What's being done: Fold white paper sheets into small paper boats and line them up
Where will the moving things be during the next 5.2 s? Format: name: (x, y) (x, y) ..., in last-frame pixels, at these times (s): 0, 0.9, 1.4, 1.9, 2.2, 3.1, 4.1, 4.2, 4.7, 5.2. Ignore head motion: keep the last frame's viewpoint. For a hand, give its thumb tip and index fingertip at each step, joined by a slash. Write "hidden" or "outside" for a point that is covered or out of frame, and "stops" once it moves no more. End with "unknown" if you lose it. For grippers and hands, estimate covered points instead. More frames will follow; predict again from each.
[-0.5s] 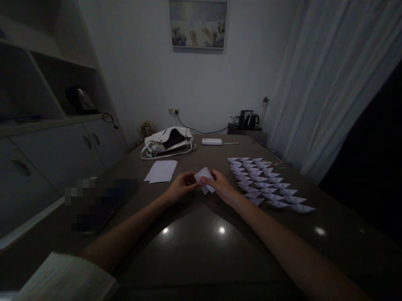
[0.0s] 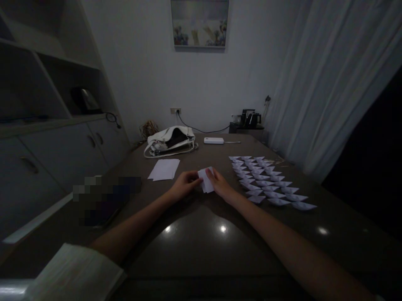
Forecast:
folded white paper sheet: (207, 180) (210, 178) (210, 179) (208, 183) (207, 184) (199, 181) (199, 175) (200, 177) (203, 187) (191, 173)
left hand: (204, 180)/(205, 180) (203, 176)/(205, 176) (203, 175)/(204, 178) (199, 176)/(198, 181) (199, 177)/(196, 183) (192, 174)/(188, 180) (198, 171)/(192, 179) (199, 173)/(193, 180) (203, 175)/(201, 177) (186, 161)/(184, 164)
right hand: (206, 169)/(203, 174) (208, 170)/(210, 176) (207, 170)/(210, 176) (207, 170)/(207, 174) (207, 170)/(208, 176) (201, 180)/(204, 186) (203, 176)/(203, 181) (205, 175)/(204, 178) (203, 177)/(203, 178) (206, 178)/(208, 181)

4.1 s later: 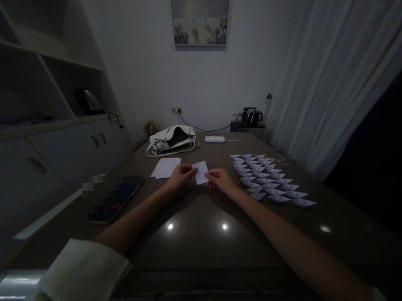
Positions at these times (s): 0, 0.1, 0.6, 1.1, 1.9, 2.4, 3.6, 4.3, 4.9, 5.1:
folded white paper sheet: (200, 173) (202, 174) (204, 185) (192, 171) (202, 185) (198, 174) (201, 181) (204, 178) stops
left hand: (199, 169)/(194, 177) (200, 171)/(195, 178) (205, 173)/(202, 175) (188, 159)/(186, 162) (203, 172)/(202, 174) (195, 163)/(192, 167) (204, 179)/(205, 173) (207, 180)/(205, 180) (206, 181)/(208, 177) (207, 181)/(209, 178)
right hand: (204, 174)/(205, 178) (206, 172)/(205, 176) (205, 174)/(205, 175) (207, 176)/(210, 179) (204, 177)/(202, 181) (211, 173)/(205, 170) (203, 177)/(207, 176) stops

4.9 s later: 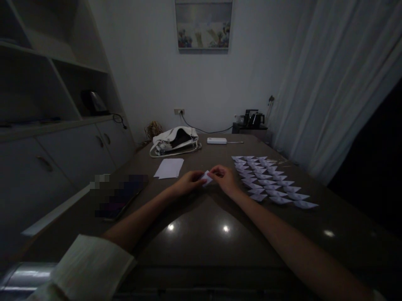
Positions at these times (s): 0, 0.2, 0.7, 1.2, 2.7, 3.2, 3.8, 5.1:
folded white paper sheet: (207, 178) (207, 178) (202, 181) (200, 179) (205, 178) (203, 177) (204, 173) (200, 172)
left hand: (208, 181)/(209, 178) (209, 182)/(210, 179) (207, 181)/(204, 181) (207, 178)/(203, 178) (207, 175)/(206, 178) (205, 171)/(203, 173) (202, 168)/(201, 169) (200, 166)/(199, 168)

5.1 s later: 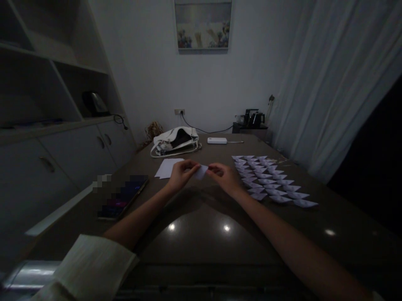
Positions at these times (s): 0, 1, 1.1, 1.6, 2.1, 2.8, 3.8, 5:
folded white paper sheet: (201, 171) (205, 175) (205, 175) (203, 176) (203, 178) (203, 174) (205, 179) (206, 180)
left hand: (201, 166)/(199, 168) (205, 170)/(203, 170) (205, 170)/(203, 170) (205, 170)/(202, 172) (205, 171)/(201, 171) (202, 168)/(198, 170) (208, 170)/(206, 172) (208, 174)/(207, 172)
right hand: (207, 170)/(207, 168) (209, 170)/(211, 172) (209, 170)/(210, 172) (209, 170)/(208, 173) (206, 171)/(208, 180) (204, 176)/(206, 183) (209, 175)/(214, 178) (208, 175)/(209, 176)

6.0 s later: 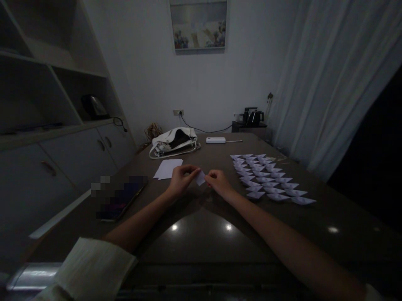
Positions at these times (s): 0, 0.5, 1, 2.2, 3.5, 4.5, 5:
folded white paper sheet: (200, 177) (189, 169) (198, 177) (201, 177) (205, 189) stops
left hand: (201, 170)/(199, 173) (189, 161)/(189, 164) (198, 169)/(197, 171) (204, 184)/(203, 174) (202, 184)/(201, 183) (199, 189)/(204, 188) (201, 192)/(204, 189)
right hand: (204, 177)/(208, 181) (208, 177)/(209, 181) (204, 177)/(204, 180) (205, 173)/(205, 174) (206, 184)/(205, 184) (210, 190)/(206, 187) (209, 190)/(206, 187)

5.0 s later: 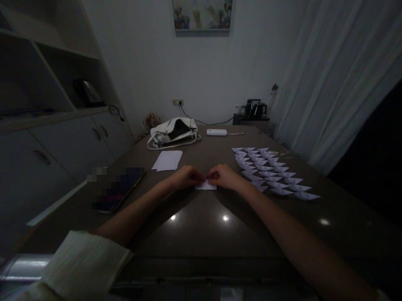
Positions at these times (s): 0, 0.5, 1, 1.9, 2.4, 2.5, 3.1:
left hand: (201, 185)/(205, 182) (201, 185)/(205, 184) (201, 185)/(206, 185) (200, 185)/(204, 186) (205, 180)/(206, 180) (207, 180)/(208, 180) (196, 185)/(195, 184)

